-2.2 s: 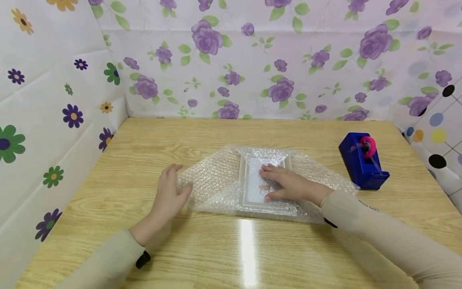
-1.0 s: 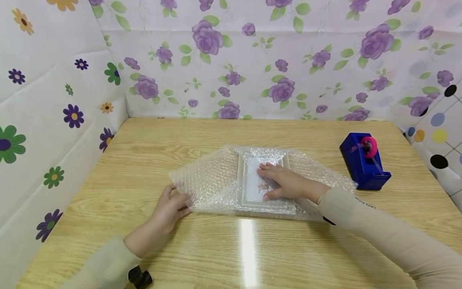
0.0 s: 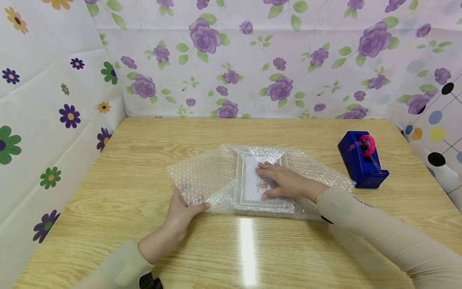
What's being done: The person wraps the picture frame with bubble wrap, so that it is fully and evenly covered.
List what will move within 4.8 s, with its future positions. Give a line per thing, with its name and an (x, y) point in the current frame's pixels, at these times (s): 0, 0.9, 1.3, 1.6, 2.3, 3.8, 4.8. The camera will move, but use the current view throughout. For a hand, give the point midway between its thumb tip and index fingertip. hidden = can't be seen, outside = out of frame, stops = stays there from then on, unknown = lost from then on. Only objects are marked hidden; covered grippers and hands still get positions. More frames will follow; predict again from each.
clear bubble wrap sheet: (260, 181) (262, 180) (263, 180) (271, 179) (277, 181) stops
left hand: (198, 192) (219, 199) (220, 197) (225, 198) (230, 203) (233, 186) (236, 184)

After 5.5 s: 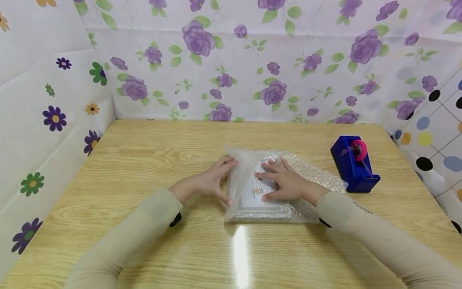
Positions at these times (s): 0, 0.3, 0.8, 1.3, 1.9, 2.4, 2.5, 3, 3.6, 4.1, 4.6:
right hand: (255, 185) (257, 186) (258, 182) (261, 181) (266, 182) (270, 176) (271, 177) (277, 187) (277, 188) (251, 188) (250, 190)

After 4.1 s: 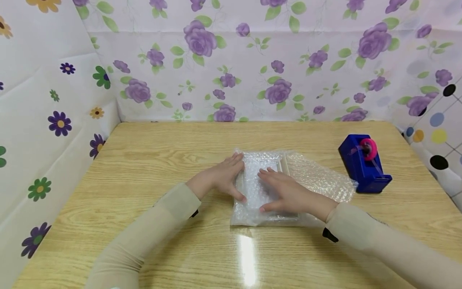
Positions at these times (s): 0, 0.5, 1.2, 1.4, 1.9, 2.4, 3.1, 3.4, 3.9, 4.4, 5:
left hand: (240, 185) (240, 183) (250, 192) (251, 193) stops
right hand: (256, 190) (255, 192) (255, 192) (255, 192) (282, 182) (335, 195) (318, 218) (312, 217) (304, 208) (305, 204) (298, 204)

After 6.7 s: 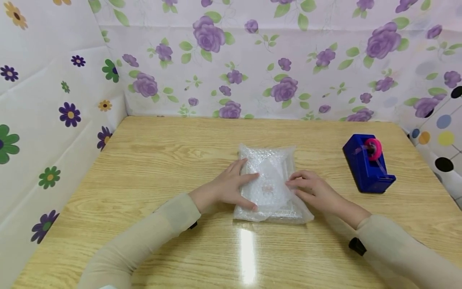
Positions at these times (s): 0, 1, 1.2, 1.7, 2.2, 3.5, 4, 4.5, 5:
clear bubble wrap sheet: (269, 185) (269, 185) (269, 185) (268, 184) (267, 185) (268, 183) (266, 179) (265, 179) (258, 171)
white picture frame: (269, 185) (269, 185) (269, 185) (269, 185) (269, 185) (268, 184) (266, 180) (265, 180) (258, 172)
right hand: (286, 187) (279, 186) (278, 182) (276, 181) (273, 181) (270, 179) (269, 174) (269, 173) (269, 163)

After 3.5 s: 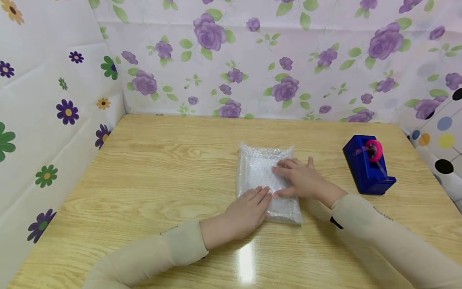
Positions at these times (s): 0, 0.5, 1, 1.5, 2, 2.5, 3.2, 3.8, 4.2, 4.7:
clear bubble wrap sheet: (268, 184) (266, 180) (265, 179) (258, 171) (257, 170) (257, 169) (257, 169) (257, 169) (258, 169) hidden
white picture frame: (268, 185) (266, 180) (265, 180) (258, 172) stops
left hand: (266, 202) (265, 201) (261, 200) (257, 190) stops
right hand: (270, 180) (269, 175) (268, 174) (269, 164) (298, 160) (338, 162) (378, 161) (376, 163) stops

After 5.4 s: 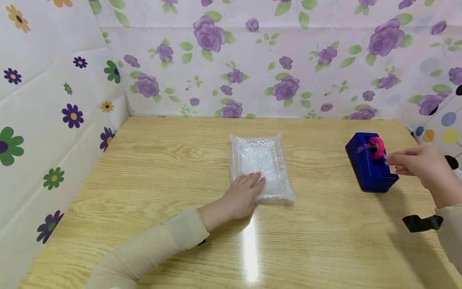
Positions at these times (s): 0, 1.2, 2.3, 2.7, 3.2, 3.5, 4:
strip of clear tape: (384, 157) (386, 167) stops
right hand: (380, 156) (383, 177) (384, 183) (381, 181) stops

